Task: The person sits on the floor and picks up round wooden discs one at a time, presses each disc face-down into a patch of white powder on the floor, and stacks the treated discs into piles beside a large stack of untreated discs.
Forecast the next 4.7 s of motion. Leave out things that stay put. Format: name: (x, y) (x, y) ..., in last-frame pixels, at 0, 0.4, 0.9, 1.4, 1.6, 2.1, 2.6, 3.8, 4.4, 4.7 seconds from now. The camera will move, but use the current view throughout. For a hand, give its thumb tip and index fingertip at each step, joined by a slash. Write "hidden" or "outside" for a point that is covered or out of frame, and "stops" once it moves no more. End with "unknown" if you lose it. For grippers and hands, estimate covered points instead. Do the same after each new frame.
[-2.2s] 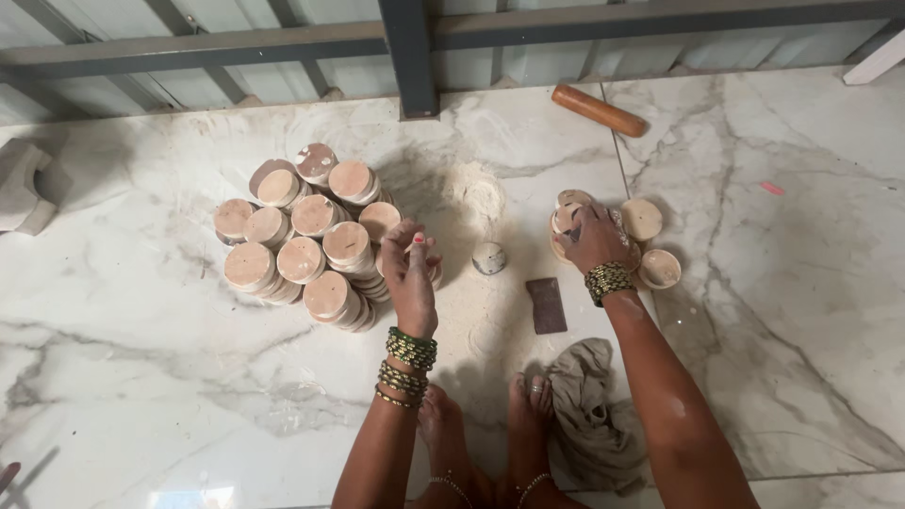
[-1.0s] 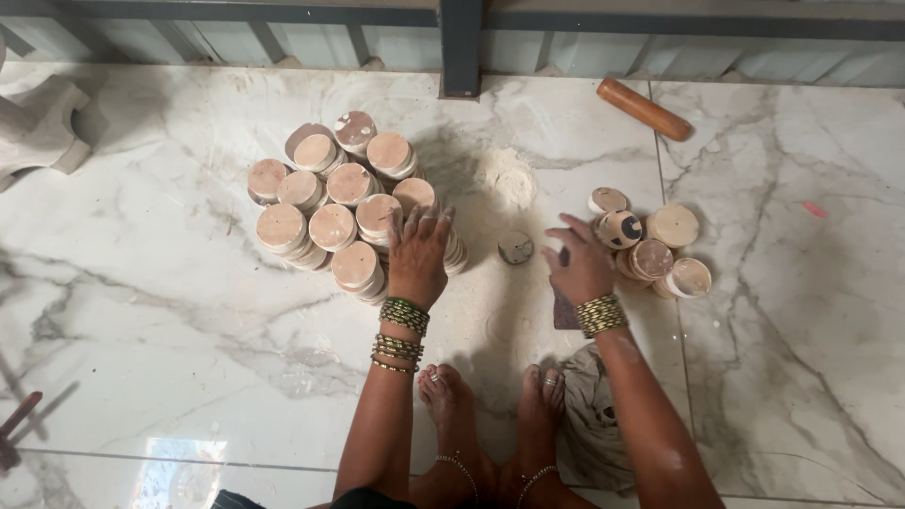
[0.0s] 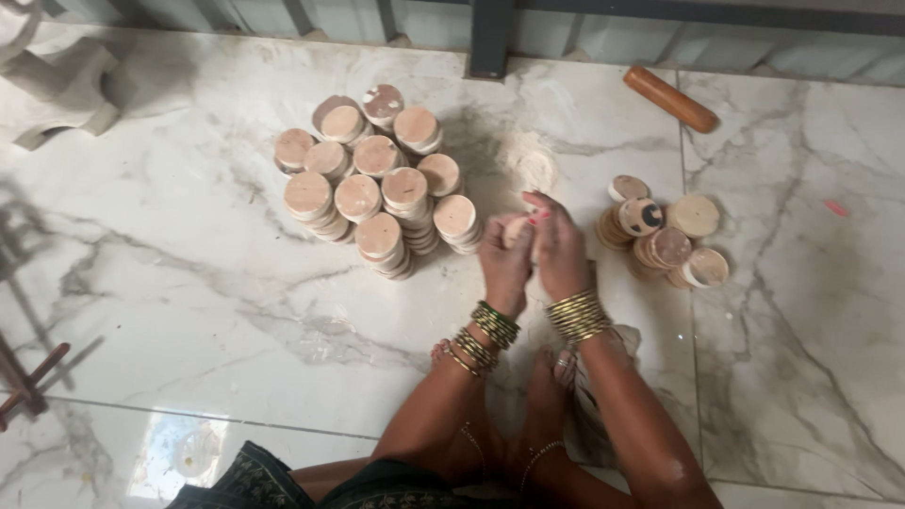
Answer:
pinkish wooden disc: (516, 230) (526, 231) (540, 230) (538, 232) (528, 239) (528, 218) (515, 220) (520, 241) (525, 252) (520, 246)
left hand: (526, 227)/(522, 224) (537, 229)/(538, 223) (551, 224)/(556, 220) (548, 233)/(554, 230) (535, 230)/(544, 228) (520, 201)/(525, 198) (506, 195)/(515, 198) (525, 235)/(521, 228) (506, 229)/(509, 224) (506, 233)/(507, 221)
right hand: (544, 208)/(528, 196) (543, 191)/(520, 180) (539, 190)/(537, 175) (559, 203)/(541, 189) (548, 216)/(535, 199) (545, 198)/(534, 178) (512, 230)/(524, 195) (546, 210)/(523, 195) (517, 275)/(521, 230) (518, 269)/(524, 227)

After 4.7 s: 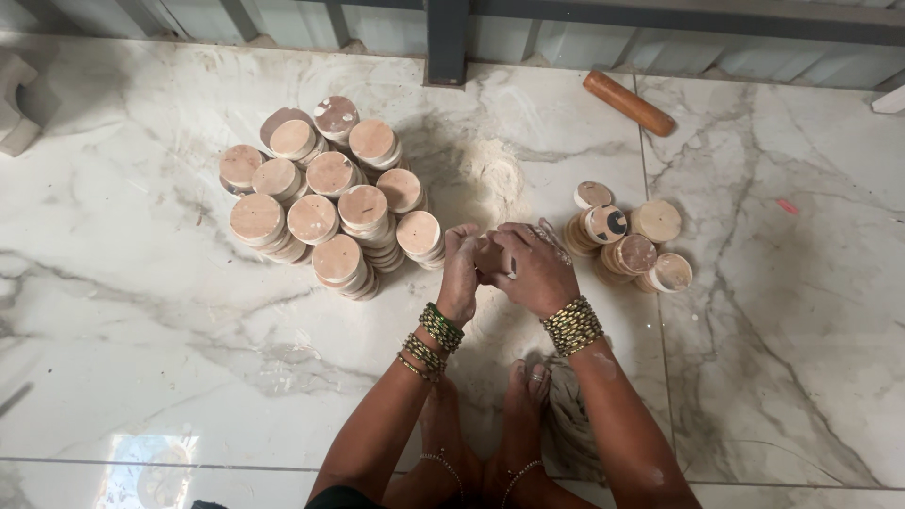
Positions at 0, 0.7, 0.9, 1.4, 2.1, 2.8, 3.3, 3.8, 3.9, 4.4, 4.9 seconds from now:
pinkish wooden disc: (489, 256) (589, 193) (588, 196) (605, 193) (605, 193) (598, 195) (596, 192) (596, 197) (597, 197) (597, 198) (548, 195)
worn grey sandpaper piece: (512, 264) hidden hidden hidden hidden hidden hidden hidden hidden (601, 184) (546, 180)
left hand: (475, 243)/(476, 229) (454, 233)/(448, 216) (452, 232)/(447, 217) (454, 228)/(451, 215) (459, 225)/(455, 210) (449, 229)/(446, 214) (454, 231)/(452, 217) (449, 229)/(447, 215) (450, 228)/(448, 215) (448, 226)/(446, 212) (426, 212)/(421, 198)
right hand: (488, 280)/(492, 237) (571, 209)/(587, 172) (572, 209)/(594, 180) (593, 194)/(615, 160) (590, 241)/(593, 202) (590, 202)/(582, 187) (599, 187)/(592, 165) (589, 207)/(590, 183) (594, 209)/(591, 179) (595, 189)/(609, 180) (543, 187)/(544, 173)

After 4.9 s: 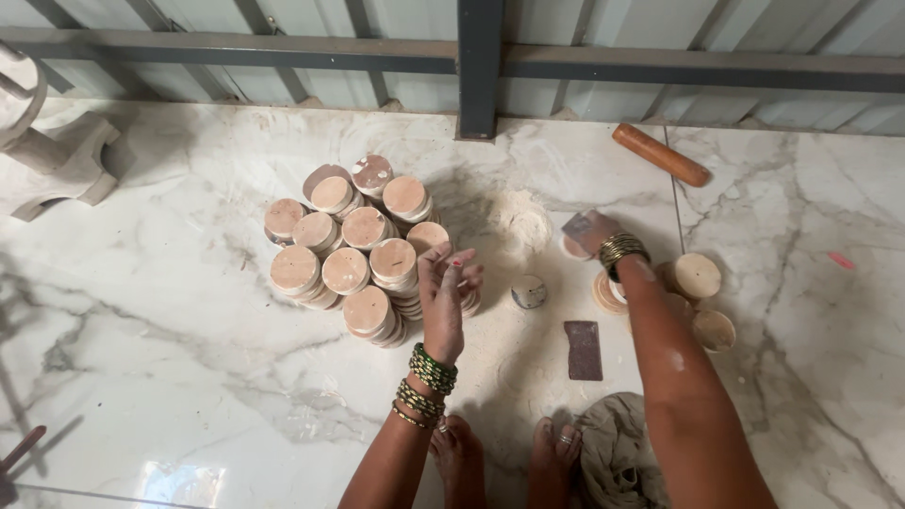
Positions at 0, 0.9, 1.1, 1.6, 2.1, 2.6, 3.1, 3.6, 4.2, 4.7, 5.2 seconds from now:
pinkish wooden disc: (578, 243) (557, 254) stops
pale wooden disc: hidden hidden (457, 278) (465, 277) (460, 281) (486, 290) (481, 288) (498, 293) (499, 291) (508, 279) (565, 297)
worn grey sandpaper piece: (577, 226) (617, 252) (572, 260) hidden hidden hidden hidden hidden (515, 314) (525, 307) (576, 260)
left hand: (454, 260)/(450, 246) (448, 287)/(467, 262) (477, 281)/(461, 253) (457, 266)/(472, 275) (473, 275)/(473, 267) (497, 287)/(499, 280) (490, 282)/(493, 281) (497, 267)/(500, 269) (496, 265)/(500, 266) (507, 255)/(510, 257) (565, 272)/(572, 268)
right hand: (574, 234)/(575, 219) (612, 255)/(628, 258) (568, 256)/(583, 261) (476, 283)/(480, 254) (468, 273)/(458, 253) (496, 247)/(474, 244) (501, 250)/(474, 246) (521, 264)/(501, 248) (528, 268)/(506, 251) (539, 260)/(515, 242) (601, 248)/(566, 228)

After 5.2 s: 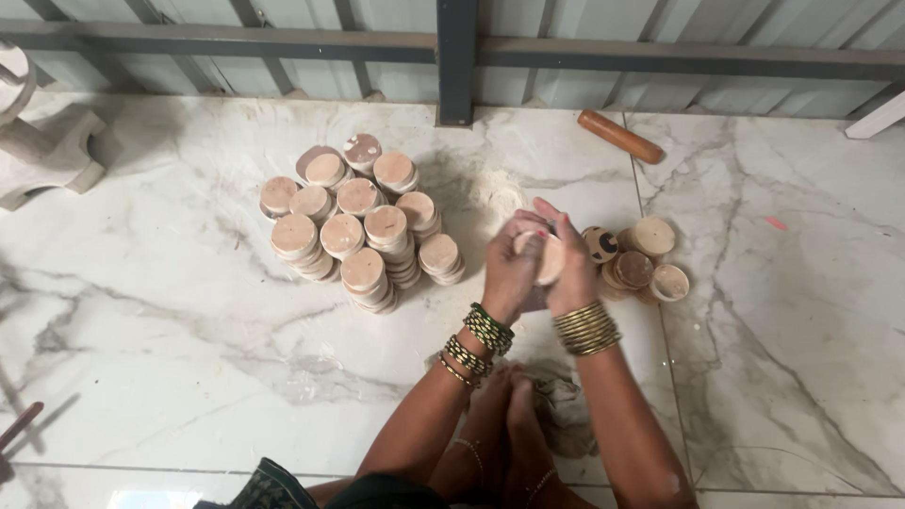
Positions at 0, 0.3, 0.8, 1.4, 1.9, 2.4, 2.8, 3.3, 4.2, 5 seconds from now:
pale wooden disc: (540, 257) (474, 253) (501, 246) (502, 247) (494, 243) (498, 252) (476, 246) (545, 213) (530, 219) (551, 228)
worn grey sandpaper piece: (549, 226) (541, 228) (528, 231) (512, 235) (491, 230) (491, 255) (491, 276) (564, 235) hidden hidden
left hand: (539, 237)/(546, 233) (473, 241)/(474, 242) (509, 252)/(509, 247) (510, 258)/(510, 248) (493, 249)/(496, 247) (500, 253)/(500, 255) (456, 236)/(465, 246) (474, 270)/(464, 221) (450, 277)/(464, 249) (453, 273)/(461, 253)
right hand: (570, 212)/(539, 200) (490, 236)/(482, 223) (508, 224)/(497, 209) (495, 229)/(487, 213) (496, 211)/(471, 228) (503, 225)/(474, 231) (468, 272)/(472, 247) (542, 234)/(562, 223) (525, 255)/(520, 230) (553, 256)/(546, 223)

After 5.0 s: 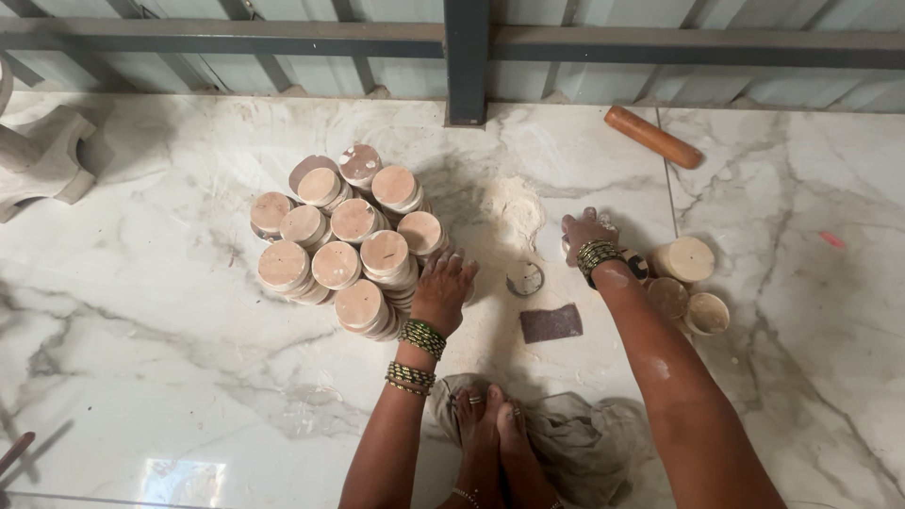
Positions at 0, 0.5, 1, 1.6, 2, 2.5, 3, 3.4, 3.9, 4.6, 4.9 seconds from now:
pale wooden disc: (573, 245) (593, 247) stops
pale wooden disc: hidden (467, 272) (549, 256) (511, 300) (491, 291) (487, 293) (495, 298) (528, 294) (493, 293) (478, 296) (506, 298)
left hand: (464, 285)/(473, 264) (477, 297)/(486, 253) (552, 228)/(546, 225) (526, 290)/(507, 284) (499, 277)/(499, 269) (480, 275)/(486, 271) (481, 278)/(495, 280) (522, 283)/(533, 281) (485, 278)/(495, 271) (469, 275)/(469, 276) (506, 278)/(508, 278)
right hand: (573, 264)/(566, 227) (557, 230)/(575, 191) (573, 218)/(566, 194) (533, 256)/(504, 255) (501, 297)/(500, 284) (498, 296)/(502, 269) (508, 309)/(492, 290) (555, 272)/(528, 260) (505, 301)/(477, 289) (494, 320)/(492, 282) (520, 297)/(520, 264)

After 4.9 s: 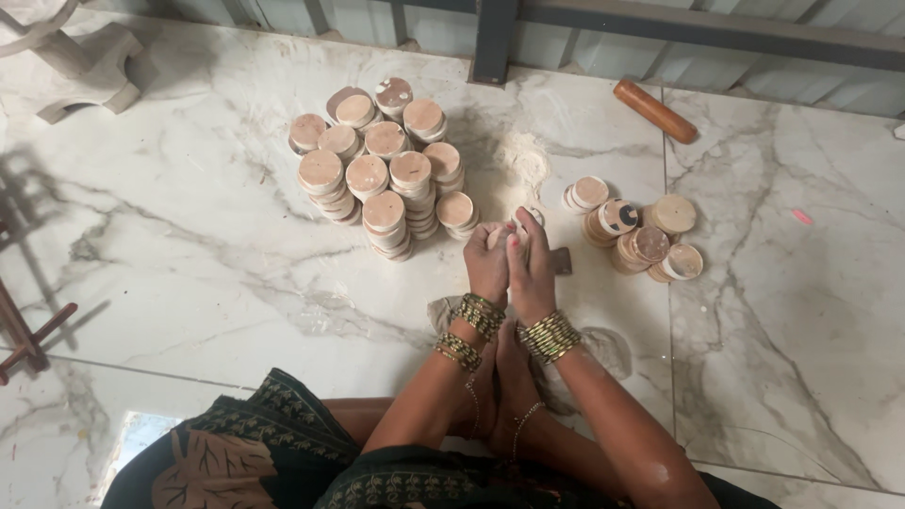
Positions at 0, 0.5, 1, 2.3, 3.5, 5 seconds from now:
pale wooden disc: (506, 240) (487, 239) (493, 247) (590, 192) stops
pale wooden disc: (454, 208) (454, 208) (454, 208) (454, 208) (515, 246) (566, 227)
pale wooden disc: hidden hidden hidden hidden (465, 215) (468, 254)
left hand: (508, 223)/(510, 224) (484, 225)/(489, 223) (502, 235)/(506, 230) (456, 244)/(446, 242) (510, 237)/(508, 243) (466, 236)/(474, 233)
right hand: (520, 235)/(523, 209) (497, 248)/(498, 223) (500, 246)/(501, 217) (532, 237)/(538, 218) (545, 215)/(527, 222) (474, 252)/(483, 230)

